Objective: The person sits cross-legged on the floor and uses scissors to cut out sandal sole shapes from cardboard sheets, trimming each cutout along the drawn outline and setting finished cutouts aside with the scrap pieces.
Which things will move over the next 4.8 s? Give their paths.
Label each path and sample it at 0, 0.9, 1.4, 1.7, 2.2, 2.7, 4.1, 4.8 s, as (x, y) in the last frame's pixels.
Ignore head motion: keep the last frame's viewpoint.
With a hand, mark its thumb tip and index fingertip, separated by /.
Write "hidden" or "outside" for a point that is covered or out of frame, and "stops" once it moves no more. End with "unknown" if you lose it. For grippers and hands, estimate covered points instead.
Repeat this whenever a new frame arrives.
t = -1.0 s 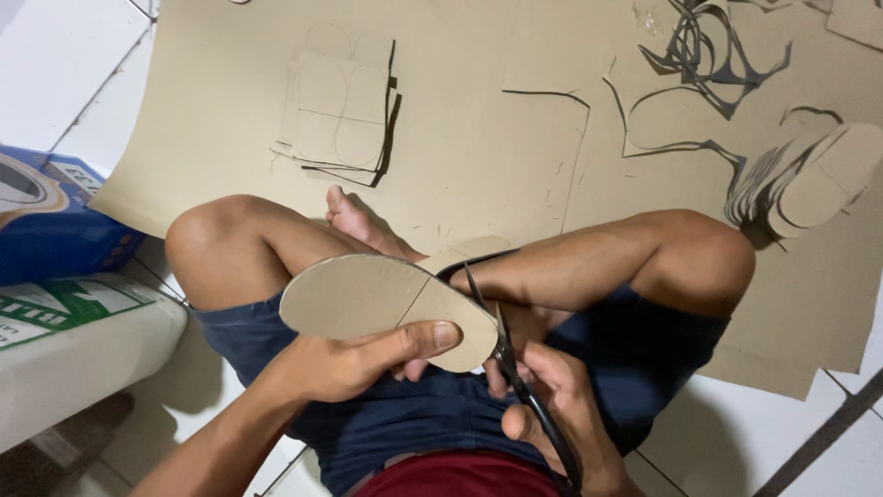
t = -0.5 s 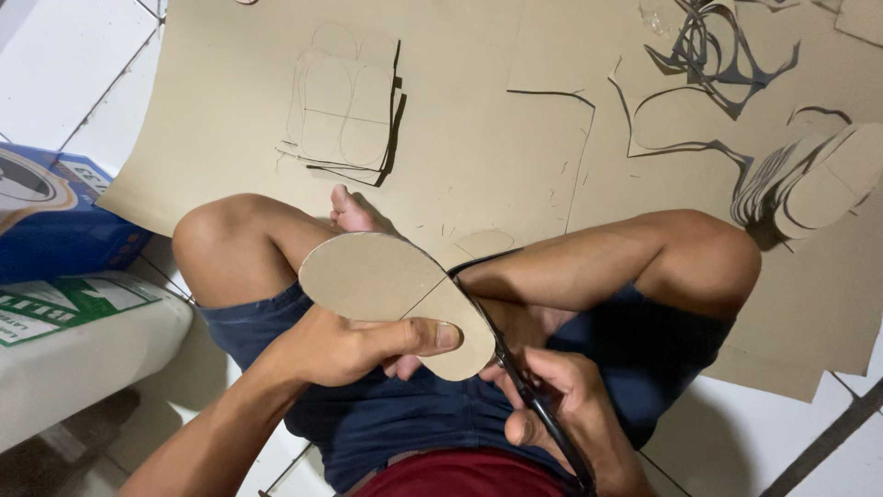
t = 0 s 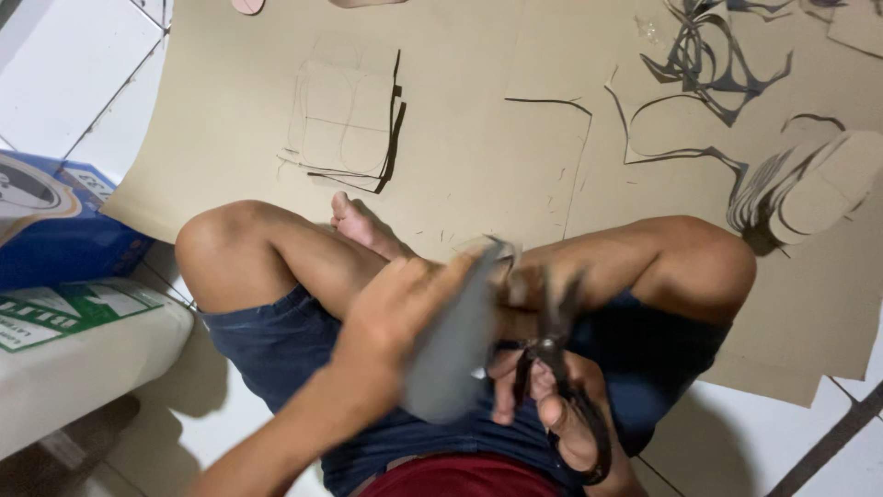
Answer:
black-handled scissors: (552, 356) (543, 376) (610, 288) (564, 316) (555, 345) (597, 331) (572, 331) (853, 259)
tan and grey sole cutout: (453, 338) (490, 323) (480, 288) (473, 274) (478, 291) (465, 299) (519, 312) (831, 186)
cardboard piece with drawn sole outline: (467, 261) (467, 261) (467, 261) (467, 261) (467, 261) (467, 261) (467, 261) (480, 273)
left hand: (458, 304)/(472, 246) (473, 315)/(491, 294) (464, 294)/(478, 281) (461, 273)/(485, 235) (481, 339)/(509, 294) (459, 300)/(495, 282) (527, 298)/(538, 277) (498, 254)/(489, 236)
right hand: (532, 398)/(501, 363) (510, 363)/(504, 354) (584, 292)/(570, 309) (546, 334)/(537, 332) (533, 405)/(531, 346) (575, 346)/(566, 336) (549, 334)/(529, 331) (817, 244)/(803, 251)

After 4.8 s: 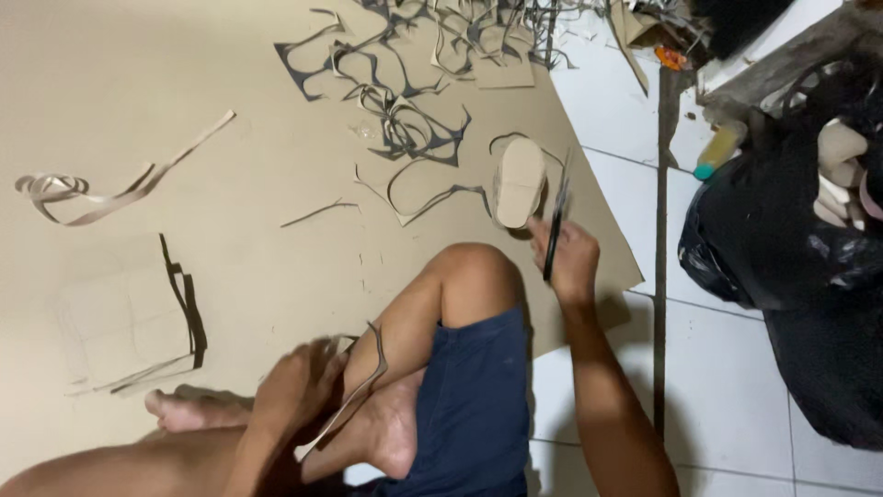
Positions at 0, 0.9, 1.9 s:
black-handled scissors: (557, 221) (435, 343) (397, 418)
cardboard piece with drawn sole outline: (331, 380) (324, 384) (291, 430)
left hand: (339, 353)/(329, 341) (297, 427)/(297, 407) (256, 413)/(277, 395)
right hand: (534, 223)/(534, 229) (393, 374)/(391, 356) (378, 465)/(372, 444)

